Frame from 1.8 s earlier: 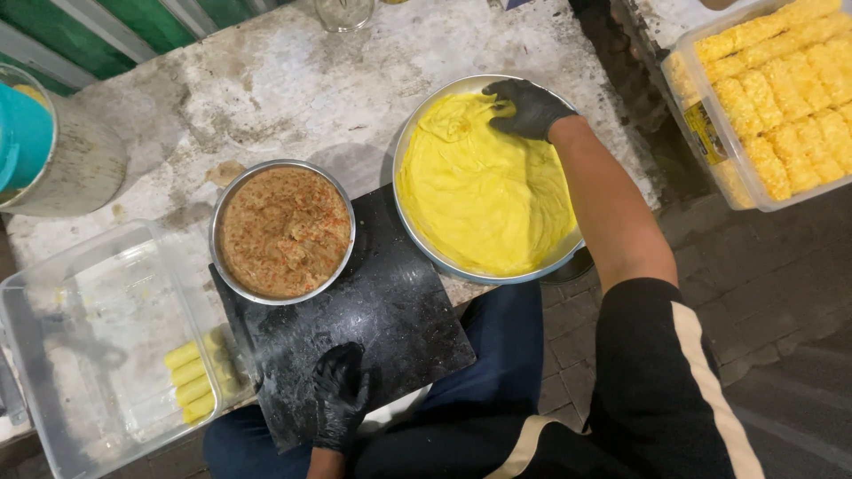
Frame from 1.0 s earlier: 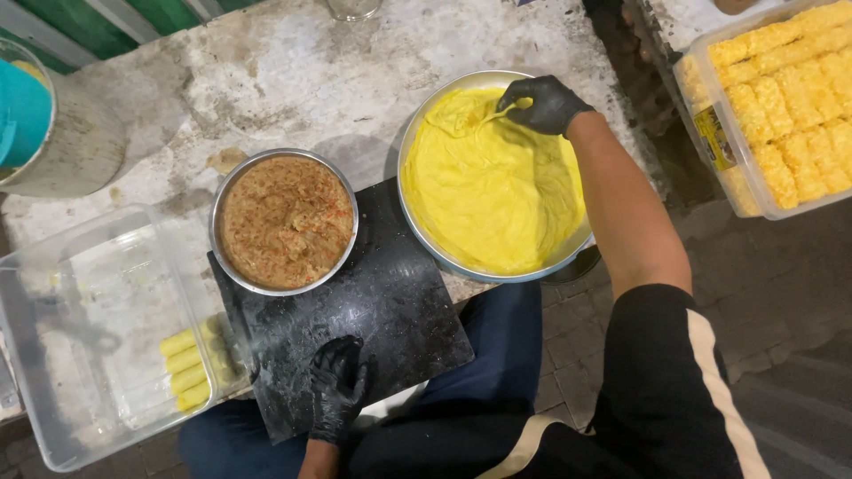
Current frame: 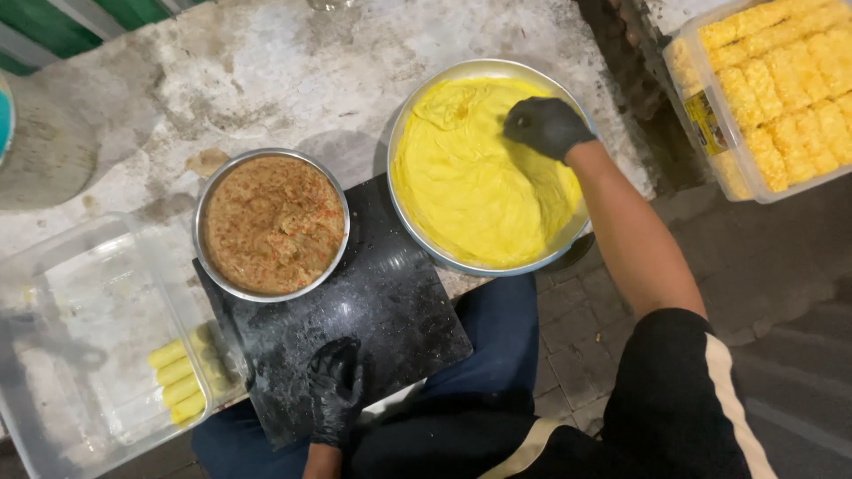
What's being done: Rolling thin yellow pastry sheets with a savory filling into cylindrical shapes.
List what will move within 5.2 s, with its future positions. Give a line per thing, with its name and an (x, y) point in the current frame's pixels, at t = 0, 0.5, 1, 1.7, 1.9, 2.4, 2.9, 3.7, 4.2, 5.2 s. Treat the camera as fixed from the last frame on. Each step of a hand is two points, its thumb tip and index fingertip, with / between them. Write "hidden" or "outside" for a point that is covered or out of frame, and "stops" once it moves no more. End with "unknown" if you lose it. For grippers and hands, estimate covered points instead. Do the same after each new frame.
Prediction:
thin yellow pastry sheet: (495, 166) (486, 170) (493, 163) (504, 156) (518, 140) (583, 99) (545, 169) (358, 348) (345, 412) (351, 353)
left hand: (359, 363)/(356, 342) (354, 362)/(356, 347) (352, 364)/(356, 349) (349, 366)/(354, 351) (350, 365)/(353, 353) (348, 368)/(351, 355) (398, 351)/(399, 334) (363, 376)/(342, 363) (340, 414)/(338, 378) (320, 328)/(315, 310)
right hand: (504, 131)/(509, 132) (469, 145)/(477, 146) (512, 121)/(526, 132) (508, 106)/(527, 92) (534, 91)/(534, 91) (620, 55)/(624, 51) (564, 127)/(585, 65) (407, 374)/(389, 330) (371, 408)/(352, 338) (363, 322)/(367, 306)

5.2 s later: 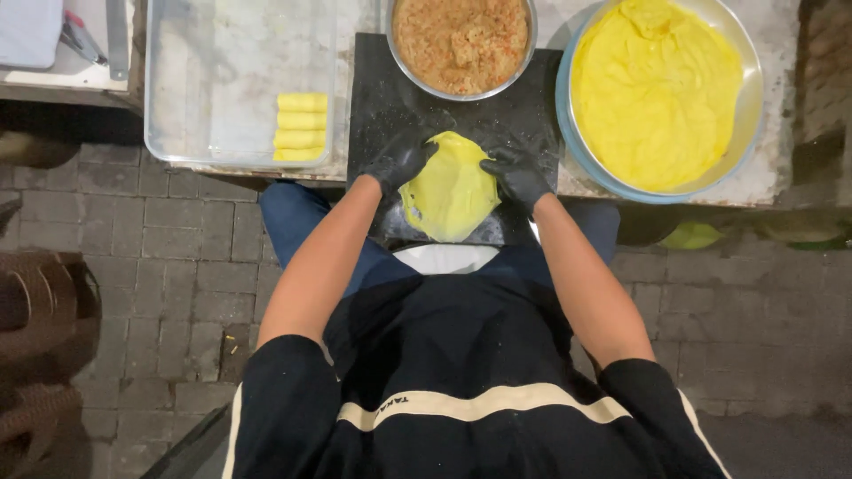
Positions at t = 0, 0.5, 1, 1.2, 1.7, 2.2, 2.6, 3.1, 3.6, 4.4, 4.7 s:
thin yellow pastry sheet: (450, 188) (453, 181) (450, 170) (449, 174) (441, 164) stops
portion of savory filling: hidden hidden hidden hidden hidden hidden hidden (488, 81) (481, 67) (454, 166) (445, 196)
left hand: (440, 149)/(439, 133) (432, 140)/(429, 126) (431, 235)/(436, 208) (408, 217)/(413, 197) (400, 192)/(408, 180) (405, 198)/(407, 183) (403, 196)/(406, 181) (403, 195)/(404, 182) (403, 195)/(402, 182) (441, 200)/(443, 192) (442, 203)/(441, 193)
right hand: (480, 162)/(486, 154) (487, 155)/(494, 140) (477, 234)/(473, 215) (498, 213)/(495, 199) (506, 106)/(494, 47) (504, 107)/(487, 74) (505, 107)/(486, 81) (493, 110)/(477, 84) (496, 86)/(477, 72) (447, 200)/(441, 187) (445, 205)/(442, 183)

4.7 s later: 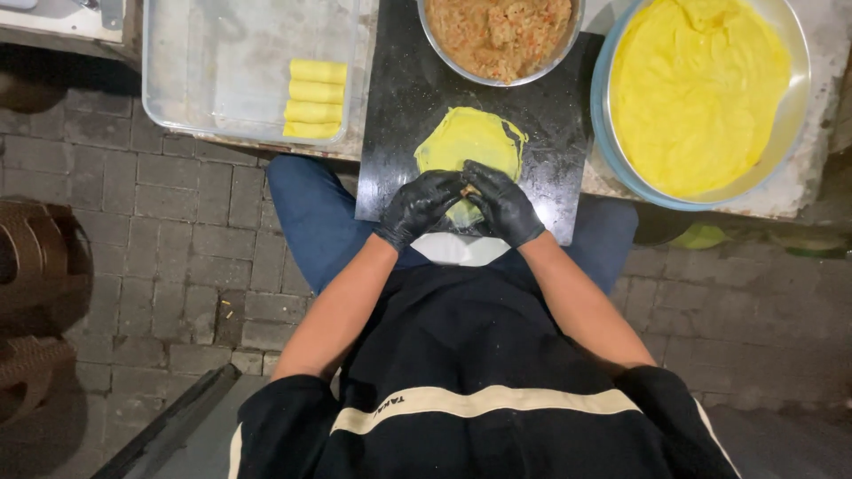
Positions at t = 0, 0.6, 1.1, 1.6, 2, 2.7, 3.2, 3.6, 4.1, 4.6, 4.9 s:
left hand: (462, 196)/(461, 185) (479, 198)/(476, 180) (476, 196)/(472, 174) (476, 181)/(460, 175) (463, 198)/(460, 181) (462, 193)/(461, 172) (457, 219)/(459, 198) (459, 222)/(448, 229) (463, 215)/(448, 212) (463, 218)/(447, 217) (465, 223)/(448, 213)
right hand: (464, 197)/(463, 174) (476, 203)/(479, 186) (488, 196)/(491, 186) (493, 196)/(502, 184) (492, 198)/(495, 190) (600, 89)/(585, 82) outside (564, 52)/(550, 41) (484, 218)/(481, 198) (477, 226)/(476, 210) (475, 218)/(481, 209)

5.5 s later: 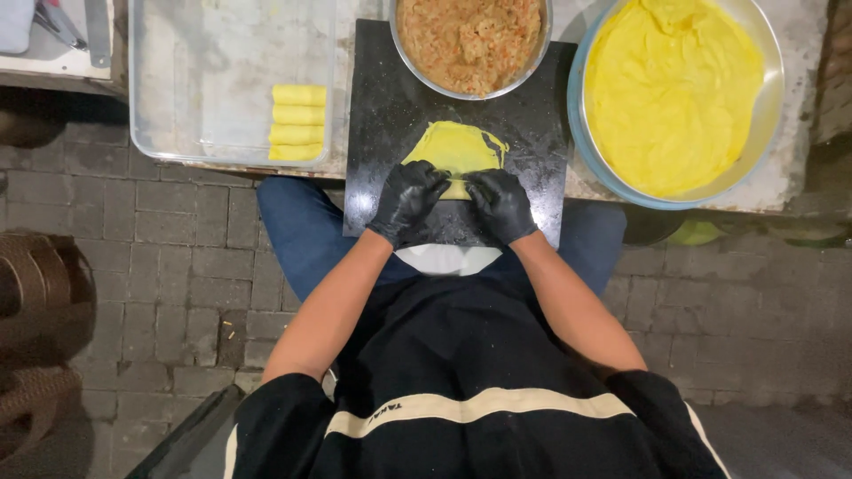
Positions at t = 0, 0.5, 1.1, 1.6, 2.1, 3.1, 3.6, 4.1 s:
left hand: (450, 180)/(441, 176) (449, 174)/(440, 163) (453, 201)/(452, 181) (454, 205)/(455, 185) (445, 204)/(446, 188) (431, 210)/(429, 192) (421, 207)/(419, 187) (418, 205)/(418, 197)
right hand: (466, 186)/(467, 177) (451, 205)/(451, 187) (453, 198)/(451, 182) (453, 199)/(453, 183) (461, 200)/(462, 183) (477, 203)/(484, 185) (495, 198)/(503, 187) (506, 192)/(510, 184)

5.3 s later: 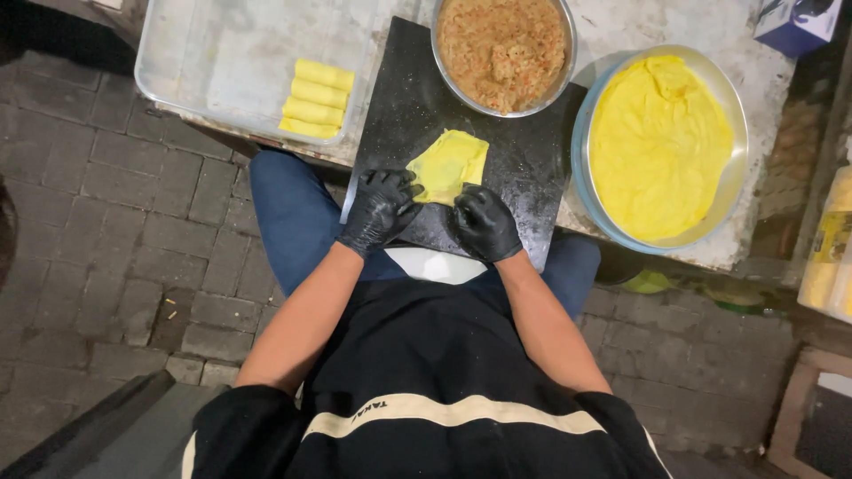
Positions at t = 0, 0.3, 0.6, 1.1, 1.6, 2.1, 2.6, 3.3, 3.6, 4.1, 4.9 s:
thin yellow pastry sheet: (449, 168) (448, 168) (450, 170) (453, 167) (465, 164) stops
left hand: (418, 209)/(415, 195) (424, 206)/(422, 191) (431, 202)/(426, 190) (433, 195)/(435, 183) (452, 199)/(459, 186) (452, 208)/(460, 198) (455, 210)/(462, 198) (463, 182)/(474, 173) (461, 176)/(462, 155) (454, 196)/(456, 174) (450, 189)/(450, 173)
right hand: (455, 208)/(454, 200) (455, 211)/(457, 202) (454, 209)/(456, 203) (458, 208)/(458, 201) (456, 207)/(457, 196) (460, 208)/(470, 181) (458, 207)/(463, 172) (469, 183)/(481, 154) (478, 190)/(509, 165) (476, 197)/(487, 174) (508, 174)/(508, 159)

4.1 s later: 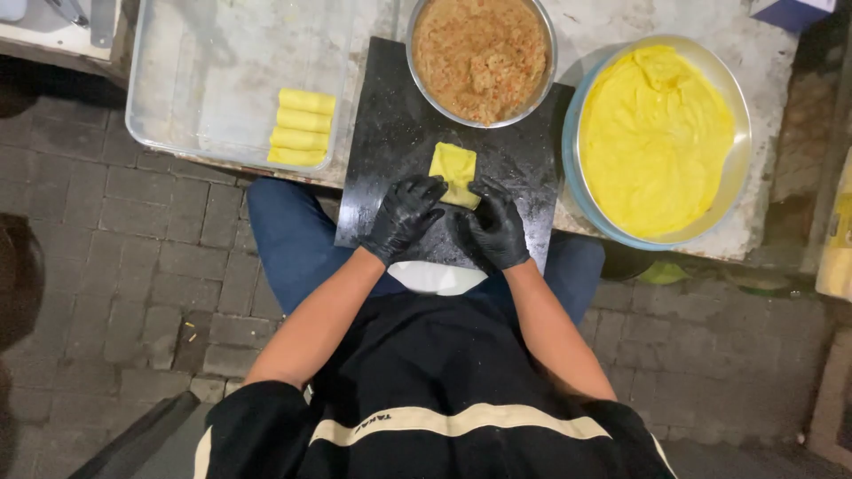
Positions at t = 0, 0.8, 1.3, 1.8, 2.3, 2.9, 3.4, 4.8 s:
left hand: (446, 209)/(445, 187) (442, 202)/(440, 187) (442, 199)/(441, 184) (443, 176)/(438, 165) (455, 157)/(446, 140) (448, 170)/(449, 156) (453, 174)/(443, 158) (443, 172)/(437, 164)
right hand: (465, 210)/(474, 187) (491, 188)/(489, 174) (465, 207)/(478, 186) (467, 184)/(473, 172) (456, 189)/(461, 176) (468, 166)/(472, 155) (461, 171)/(468, 157) (472, 168)/(479, 164)

